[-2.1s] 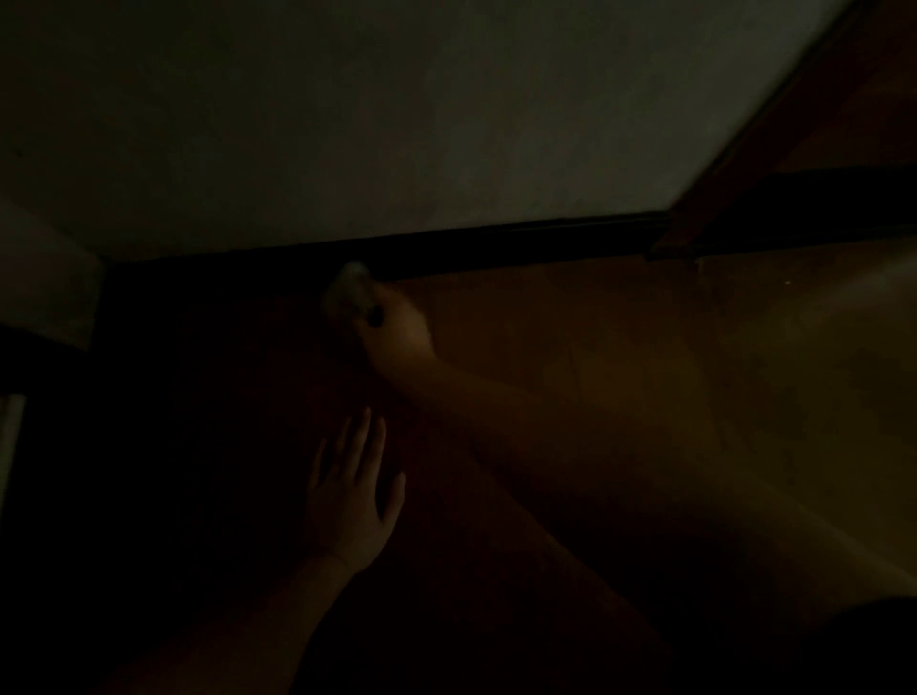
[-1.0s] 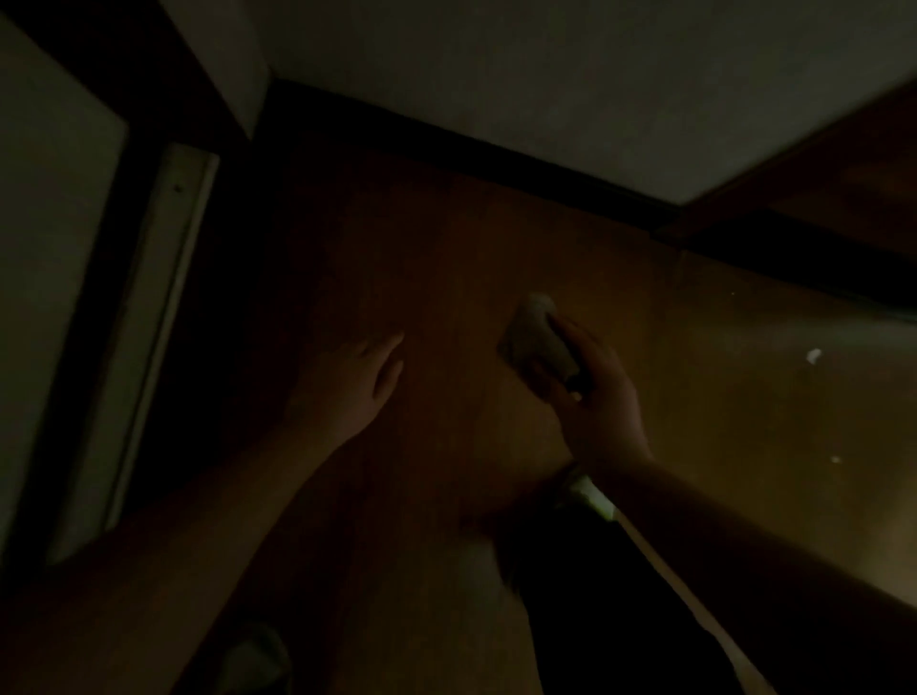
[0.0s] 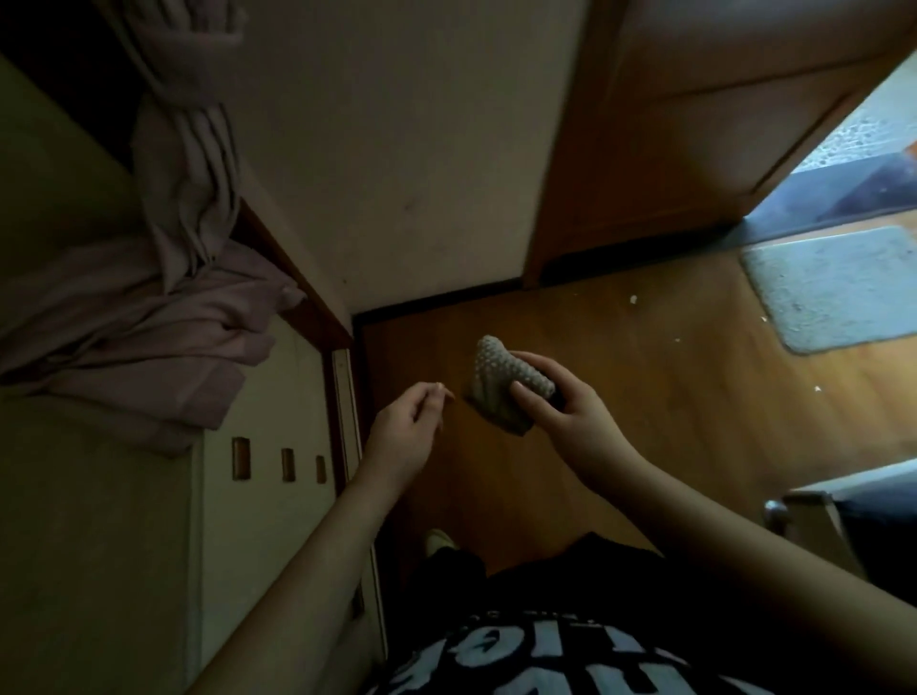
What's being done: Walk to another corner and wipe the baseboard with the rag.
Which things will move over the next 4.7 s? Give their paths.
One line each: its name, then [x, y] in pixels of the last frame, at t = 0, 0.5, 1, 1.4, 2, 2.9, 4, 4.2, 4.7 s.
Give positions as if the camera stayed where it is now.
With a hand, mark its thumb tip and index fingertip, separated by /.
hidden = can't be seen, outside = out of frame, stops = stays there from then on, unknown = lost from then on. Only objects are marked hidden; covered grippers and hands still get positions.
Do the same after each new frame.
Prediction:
gray textured rag: [506, 384] [753, 427] [834, 384] [775, 330] [888, 369] outside outside outside outside
left hand: [440, 385]/[457, 402] [773, 426]/[719, 413] [816, 382]/[797, 378] [753, 301]/[761, 289] [848, 308]/[856, 308] outside outside outside outside
right hand: [515, 389]/[504, 358] [789, 419]/[755, 398] [869, 407]/[847, 361] [794, 348]/[804, 328] outside outside outside outside outside

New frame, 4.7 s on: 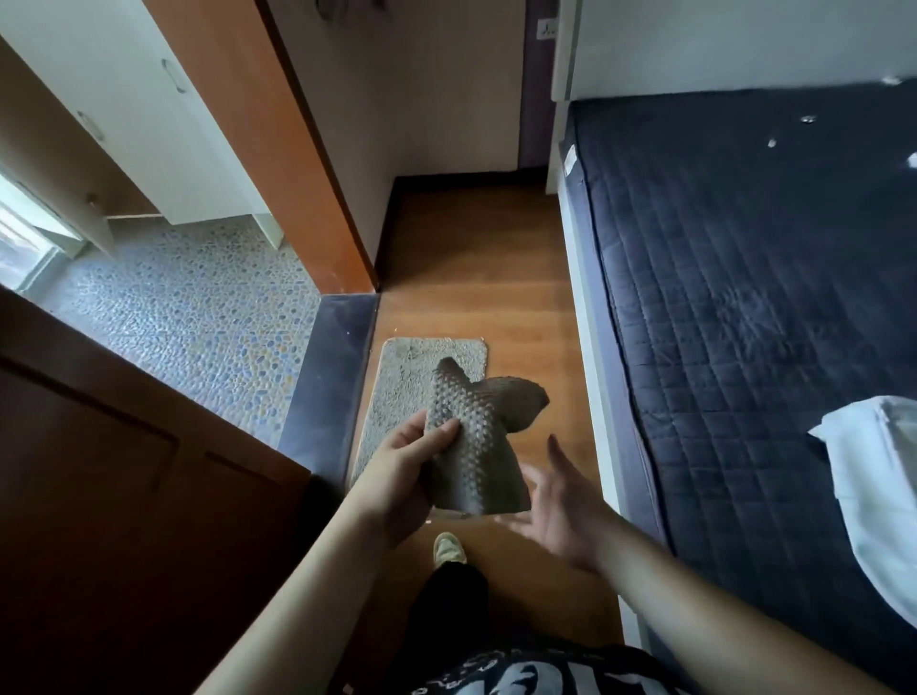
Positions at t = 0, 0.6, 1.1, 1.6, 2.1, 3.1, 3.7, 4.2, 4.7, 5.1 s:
gray textured rag: [477, 436] [445, 299] [539, 208] [554, 158] [502, 114] [494, 33] [447, 19] [443, 1] outside outside
left hand: [458, 427]/[472, 418] [421, 275]/[435, 269] [495, 199]/[494, 218] [515, 172]/[515, 149] [464, 106]/[472, 119] [500, 30]/[490, 33] [452, 4]/[449, 4] outside outside outside
right hand: [550, 435]/[508, 464] [464, 312]/[456, 312] [583, 186]/[592, 184] [589, 157]/[592, 131] [534, 78]/[537, 101] [513, 20]/[505, 23] [461, 19]/[457, 29] outside outside outside

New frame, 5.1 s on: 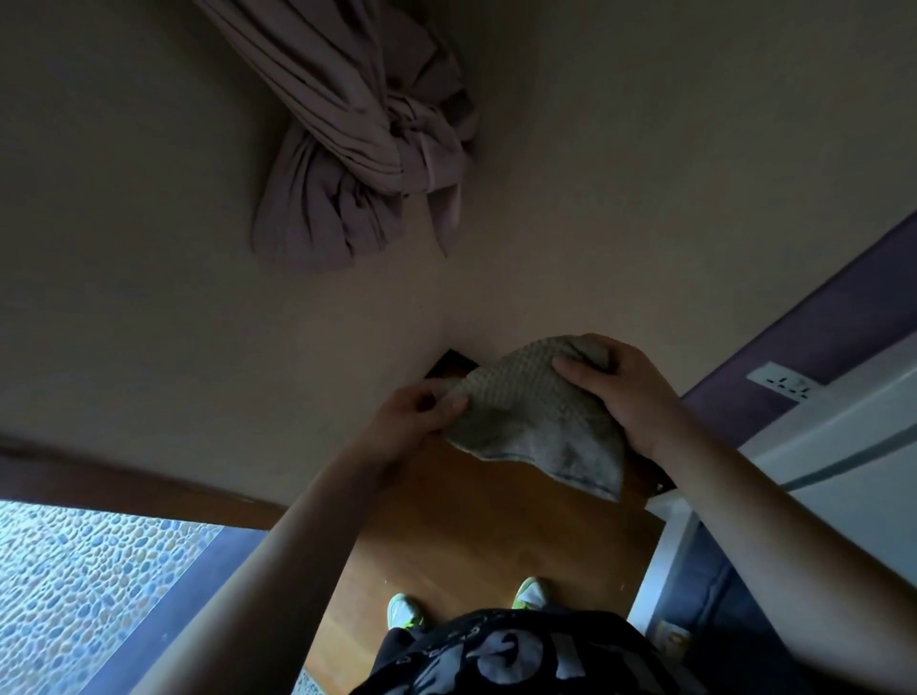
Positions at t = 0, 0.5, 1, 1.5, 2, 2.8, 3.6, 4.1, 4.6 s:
gray textured rag: [539, 413] [502, 409] [484, 421] [465, 422] [452, 421] [426, 462] [445, 448] [442, 450] [440, 438]
left hand: [473, 401]/[477, 393] [451, 374]/[473, 383] [435, 396]/[448, 396] [408, 408]/[402, 389] [391, 423]/[396, 398] [430, 451]/[428, 426] [425, 439]/[429, 416] [412, 444]/[422, 443] [429, 453]/[412, 397]
right hand: [554, 357]/[549, 355] [545, 394]/[523, 386] [531, 389]/[518, 379] [517, 403]/[518, 373] [513, 421]/[516, 399] [447, 475]/[428, 438] [465, 431]/[456, 394] [483, 432]/[462, 453] [454, 438]/[453, 399]

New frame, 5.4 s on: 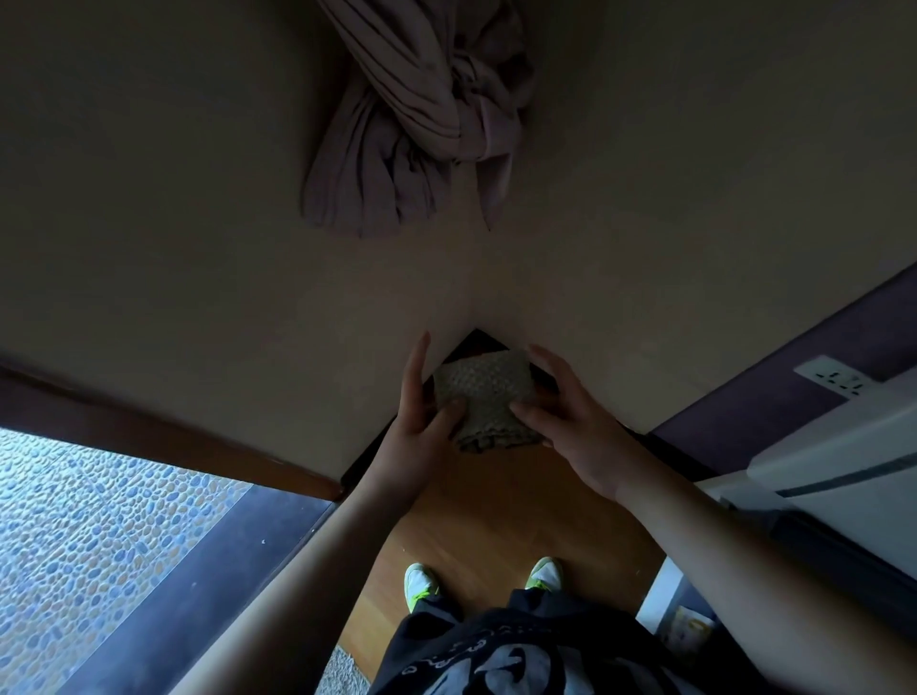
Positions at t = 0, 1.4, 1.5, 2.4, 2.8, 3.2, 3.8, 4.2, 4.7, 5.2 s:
gray textured rag: [487, 400] [496, 399] [498, 400] [560, 436] [551, 396] [551, 382] [481, 343] [483, 325] [483, 299] [463, 375]
left hand: [460, 395]/[427, 334] [492, 430]/[468, 356] [490, 428]/[472, 363] [555, 464]/[551, 421] [573, 436]/[530, 401] [523, 427]/[538, 401] [466, 355]/[461, 331] [464, 339]/[459, 319] [471, 316]/[459, 288] [453, 382]/[446, 362]
right hand: [516, 403]/[523, 344] [498, 427]/[501, 365] [497, 426]/[498, 368] [581, 444]/[560, 401] [613, 398]/[584, 371] [547, 398]/[542, 353] [472, 366]/[472, 328] [475, 335]/[476, 327] [481, 316]/[472, 293] [461, 386]/[459, 367]

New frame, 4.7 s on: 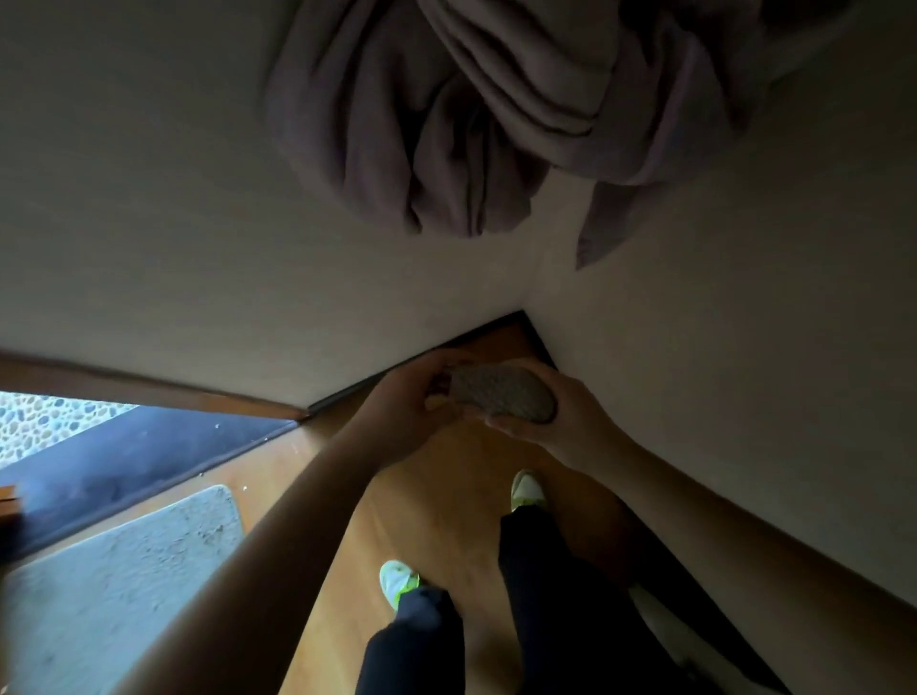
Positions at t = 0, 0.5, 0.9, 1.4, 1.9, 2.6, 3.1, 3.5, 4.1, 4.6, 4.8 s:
gray textured rag: [504, 393] [460, 406] [498, 368] [505, 342] [516, 330] [459, 358] [455, 356] [429, 368] [391, 386] [339, 411] [322, 420]
left hand: [474, 408]/[477, 358] [445, 407]/[448, 378] [432, 404]/[424, 374] [440, 414]/[426, 383] [445, 433]/[427, 390] [429, 430]/[421, 388] [408, 424]/[389, 401] unknown
right hand: [488, 420]/[495, 369] [451, 420]/[461, 391] [492, 377]/[501, 361] [499, 348]/[509, 342] [512, 335]/[516, 333] [454, 367]/[464, 353] [450, 362]/[467, 350] unknown

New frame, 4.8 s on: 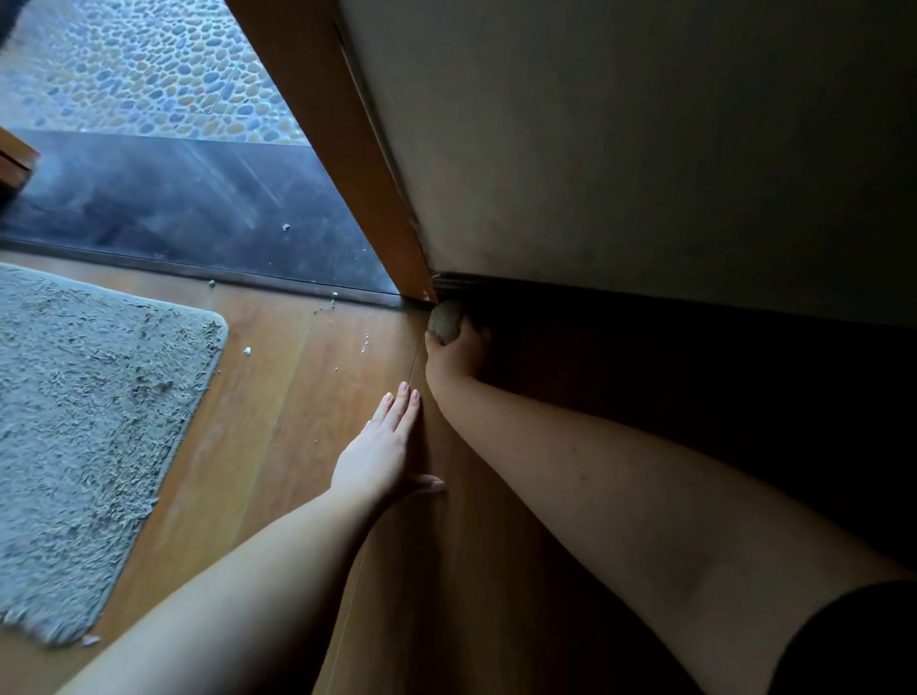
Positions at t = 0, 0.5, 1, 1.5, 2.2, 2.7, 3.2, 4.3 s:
gray textured rag: [446, 320] [468, 303] [669, 322] [621, 332] [901, 371] outside outside outside
left hand: [443, 484]/[412, 385] [445, 483]/[410, 383] [546, 484]/[547, 385] [570, 462]/[565, 378] [707, 499]/[720, 397] [712, 495]/[732, 407] [717, 509]/[756, 412] [707, 505]/[758, 414]
right hand: [430, 330]/[459, 314] [459, 321]/[480, 301] [664, 336]/[688, 314] [612, 343]/[636, 315] [893, 382]/outside outside outside outside

